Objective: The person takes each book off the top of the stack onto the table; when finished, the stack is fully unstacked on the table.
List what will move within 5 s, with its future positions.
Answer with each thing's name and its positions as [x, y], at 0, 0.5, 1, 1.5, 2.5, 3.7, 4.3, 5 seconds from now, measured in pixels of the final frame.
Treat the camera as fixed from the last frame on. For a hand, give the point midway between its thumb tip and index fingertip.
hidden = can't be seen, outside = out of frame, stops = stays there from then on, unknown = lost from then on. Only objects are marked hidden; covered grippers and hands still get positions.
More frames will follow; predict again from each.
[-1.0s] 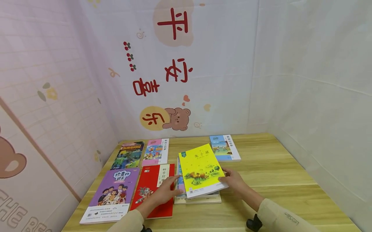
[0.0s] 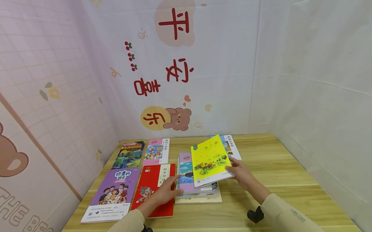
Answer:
yellow book: [212, 160] [221, 153] [242, 146] [260, 149] [253, 147] stops
right hand: [227, 163] [238, 156] [258, 149] [277, 150] [266, 147] [215, 169] [210, 175] [212, 171]

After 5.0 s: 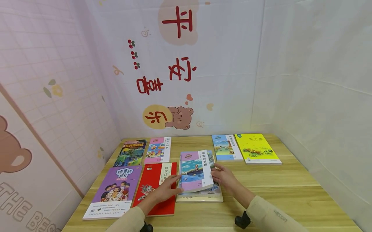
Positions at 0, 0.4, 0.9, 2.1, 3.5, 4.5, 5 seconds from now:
lilac book with whale sea cover: [196, 169] [197, 170] [205, 170] [235, 172] [240, 181] stops
blue fairy tale book with girl: [212, 188] [212, 188] [212, 188] [212, 188] [212, 188] [212, 188] [201, 173]
right hand: [213, 170] [209, 174] [219, 173] [249, 174] [234, 174] [217, 173] [218, 171]

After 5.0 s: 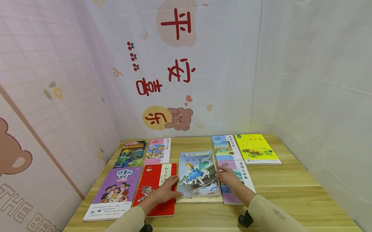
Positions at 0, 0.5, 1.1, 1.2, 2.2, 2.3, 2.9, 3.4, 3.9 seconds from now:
blue fairy tale book with girl: [198, 173] [198, 173] [200, 173] [200, 173] [196, 171] [196, 170] [200, 171] [209, 173] [219, 173]
right hand: [217, 172] [217, 169] [218, 168] [217, 168] [216, 167] [216, 166] [216, 169] [224, 167] [235, 166]

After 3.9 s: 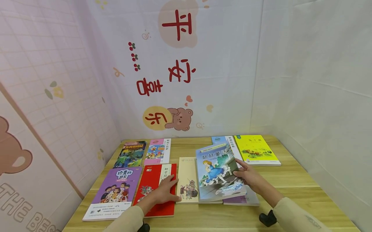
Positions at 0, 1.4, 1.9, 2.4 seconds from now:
blue fairy tale book with girl: [220, 173] hidden hidden [280, 190]

